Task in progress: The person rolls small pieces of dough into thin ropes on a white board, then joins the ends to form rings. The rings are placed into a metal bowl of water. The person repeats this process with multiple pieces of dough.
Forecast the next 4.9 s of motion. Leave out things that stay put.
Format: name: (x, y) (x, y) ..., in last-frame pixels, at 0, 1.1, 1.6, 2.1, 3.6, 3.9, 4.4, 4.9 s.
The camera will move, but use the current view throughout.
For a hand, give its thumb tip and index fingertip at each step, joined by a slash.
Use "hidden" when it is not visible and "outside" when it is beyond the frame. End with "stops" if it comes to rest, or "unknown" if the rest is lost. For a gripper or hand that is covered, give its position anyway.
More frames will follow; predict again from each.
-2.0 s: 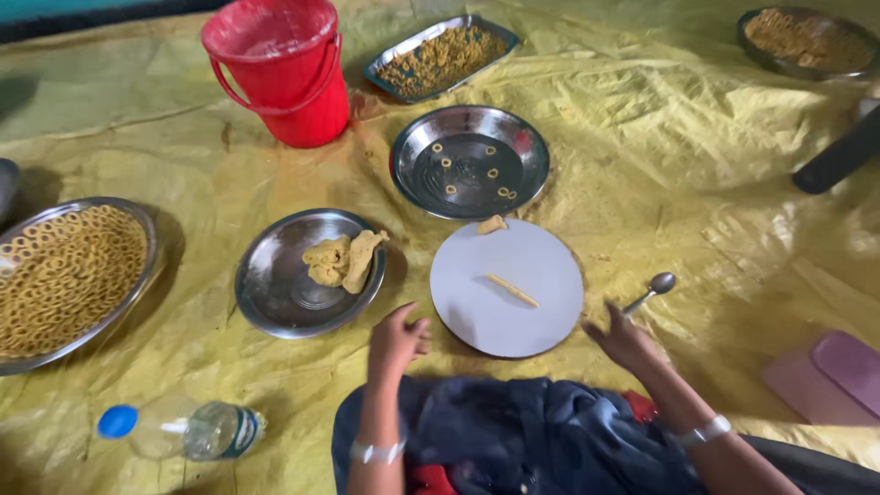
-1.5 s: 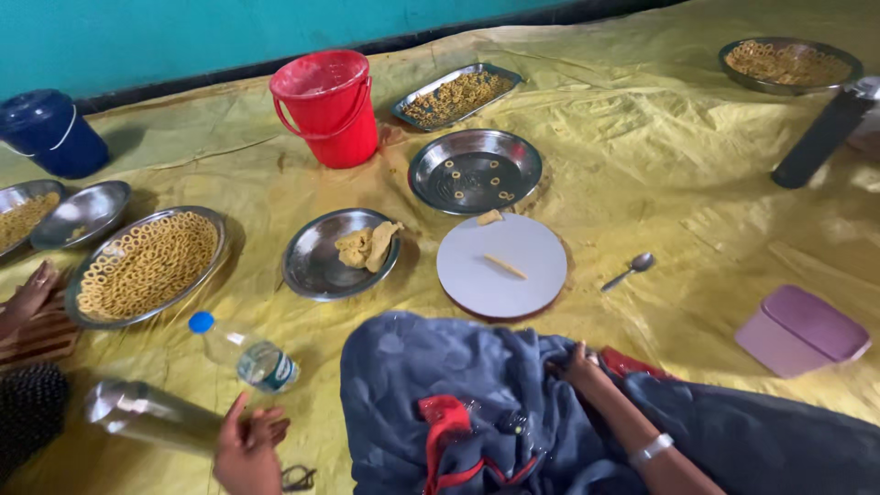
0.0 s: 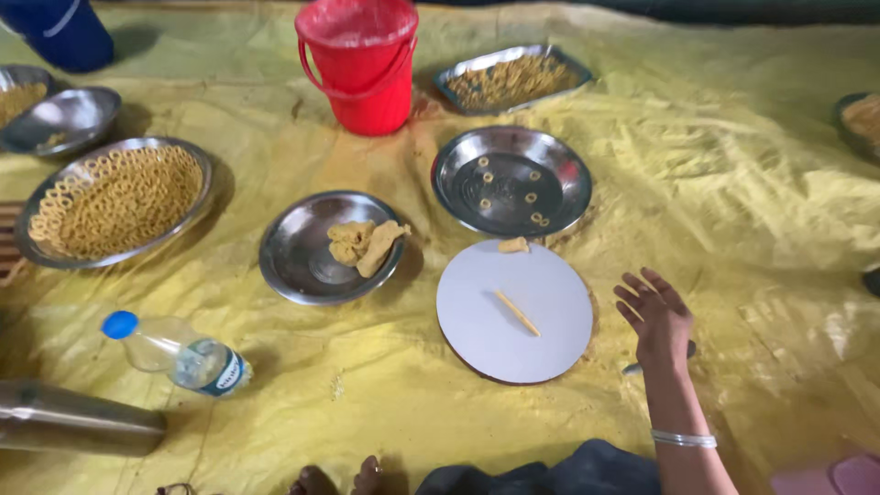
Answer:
thin dough rope: (517, 312) (517, 312) (521, 299) (527, 298) (507, 304) (508, 273) (510, 307) (510, 303)
left hand: (347, 443)/(340, 437) (263, 440)/(265, 434) (501, 309)/(503, 299) (502, 311)/(508, 304) (564, 371)/(532, 304) (573, 298)/(550, 242) (592, 348)/(566, 289) (591, 353)/(566, 290)
right hand: (646, 288)/(646, 269) (638, 280)/(642, 263) (544, 328)/(558, 305) (543, 323)/(544, 308) (610, 277)/(619, 246) (608, 277)/(617, 247) (604, 276)/(612, 245) (610, 268)/(621, 242)

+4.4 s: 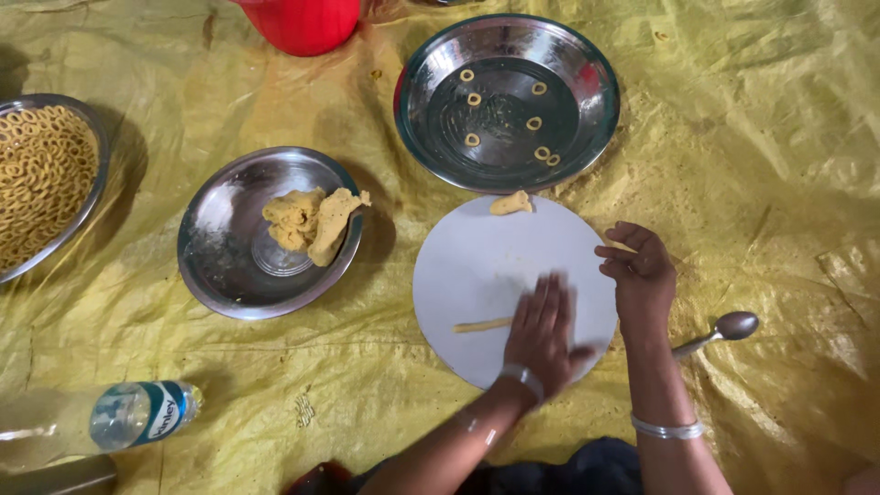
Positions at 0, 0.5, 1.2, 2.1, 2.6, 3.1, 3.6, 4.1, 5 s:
thin dough rope: (500, 323) (498, 320) (496, 308) (502, 287) (503, 292) (502, 302) (502, 311) (505, 277) (509, 319)
left hand: (594, 350)/(565, 283) (594, 356)/(565, 285) (546, 356)/(519, 288) (547, 312)/(522, 252) (518, 335)/(490, 276) (498, 332)/(471, 275) (506, 319)/(482, 260) (506, 249)/(474, 200) (521, 326)/(489, 268)

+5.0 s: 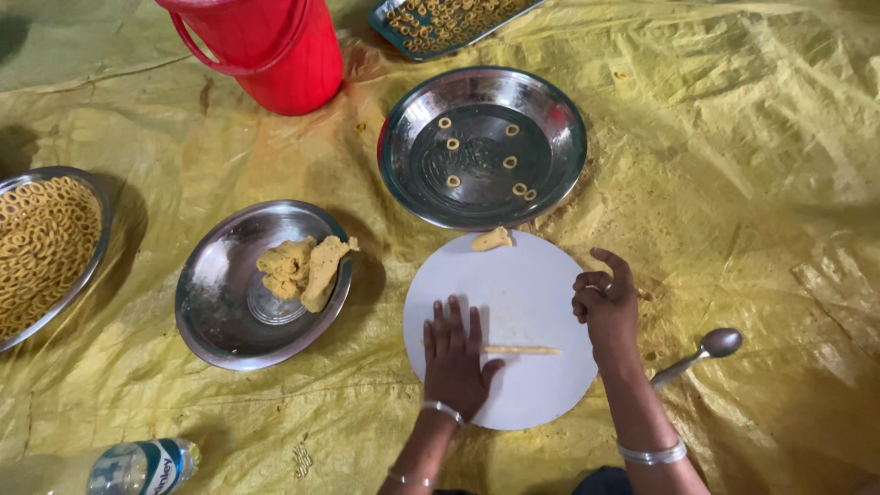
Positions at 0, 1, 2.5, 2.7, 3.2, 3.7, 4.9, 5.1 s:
thin dough rope: (498, 349) (489, 317) (479, 351) (479, 365) (486, 348) (474, 324) (484, 323) (483, 329)
left hand: (510, 355)/(473, 300) (535, 273)/(493, 223) (591, 345)/(555, 281) (589, 356)/(550, 293) (593, 350)/(562, 279) (542, 323)/(506, 267) (499, 298)/(461, 251) (497, 317)/(459, 263)
right hand: (582, 293)/(595, 253) (627, 281)/(650, 248) (607, 282)/(635, 247) (596, 279)/(628, 246) (590, 278)/(618, 250) (616, 278)/(646, 246) (610, 252)/(579, 223) (604, 260)/(580, 231)

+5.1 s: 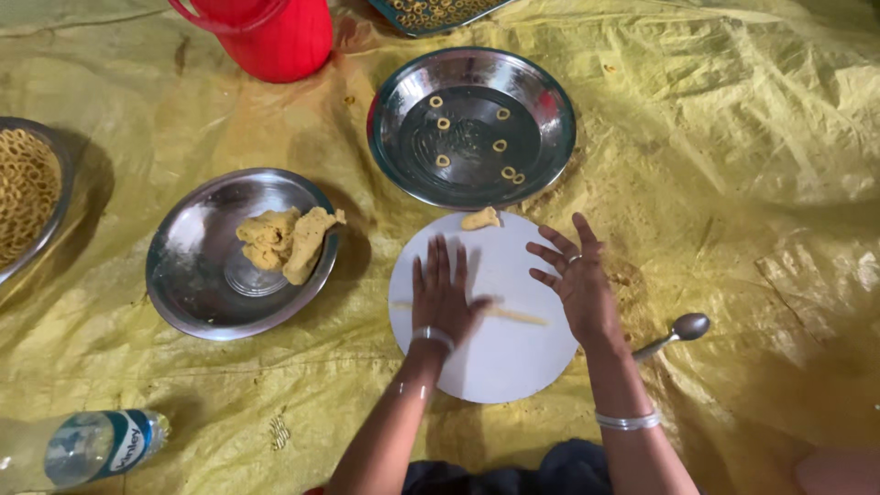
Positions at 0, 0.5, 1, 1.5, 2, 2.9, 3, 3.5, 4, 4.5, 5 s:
thin dough rope: (478, 309) (470, 301) (476, 292) (469, 325) (462, 326) (467, 304) (471, 286) (467, 318) (470, 308) (466, 290) (476, 311)
left hand: (493, 298)/(458, 245) (489, 269)/(458, 223) (493, 295)/(468, 244) (481, 362)/(450, 304) (468, 368)/(429, 306) (457, 309)/(435, 258) (460, 279)/(439, 229) (460, 319)/(424, 271) (464, 307)/(419, 262) (532, 280)/(490, 229) (574, 307)/(546, 248)
right hand: (601, 244)/(577, 218) (554, 266)/(570, 235) (555, 271)/(572, 237) (557, 279)/(569, 239) (555, 277)/(576, 238) (554, 279)/(564, 240) (555, 282)/(561, 240) (558, 278)/(567, 237) (559, 279)/(567, 239) (567, 276)/(574, 241) (580, 269)/(581, 236)

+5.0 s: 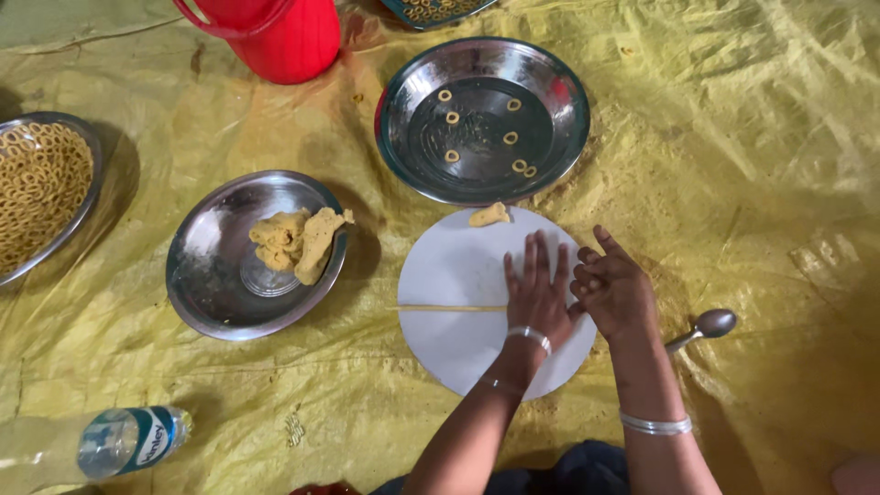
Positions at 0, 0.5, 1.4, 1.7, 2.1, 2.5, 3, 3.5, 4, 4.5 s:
thin dough rope: (487, 308) (486, 325) (484, 320) (481, 292) (488, 311) (481, 315) (483, 303) (464, 311) stops
left hand: (589, 304)/(559, 243) (599, 359)/(581, 290) (558, 310)/(517, 254) (565, 265)/(524, 213) (565, 295)/(518, 243) (541, 357)/(515, 291) (528, 318)/(507, 263) (477, 361)/(480, 345) (505, 337)/(513, 328) (509, 326)/(516, 325)
right hand: (595, 264)/(596, 230) (639, 258)/(652, 238) (622, 261)/(629, 247) (624, 262)/(629, 247) (617, 262)/(621, 251) (620, 262)/(626, 251) (586, 268)/(585, 235) (534, 328)/(525, 323) (530, 317)/(534, 312) (526, 314)/(528, 309)

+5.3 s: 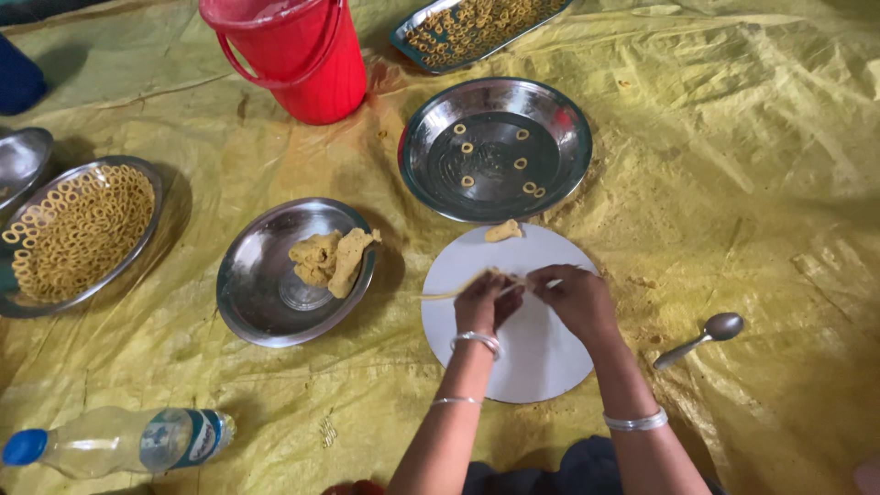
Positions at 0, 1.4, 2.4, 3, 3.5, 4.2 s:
thin dough rope: (481, 279) (483, 273) (496, 281) stops
left hand: (499, 278)/(501, 273) (495, 307)/(494, 283) (484, 301)/(492, 291) (486, 310)/(487, 283) (495, 330)/(487, 286) (486, 324)/(467, 291)
right hand: (537, 289)/(536, 276) (516, 289)/(516, 291) (507, 314)/(502, 302) (504, 320)/(505, 312) (517, 323)/(507, 310) (512, 320)/(509, 313)

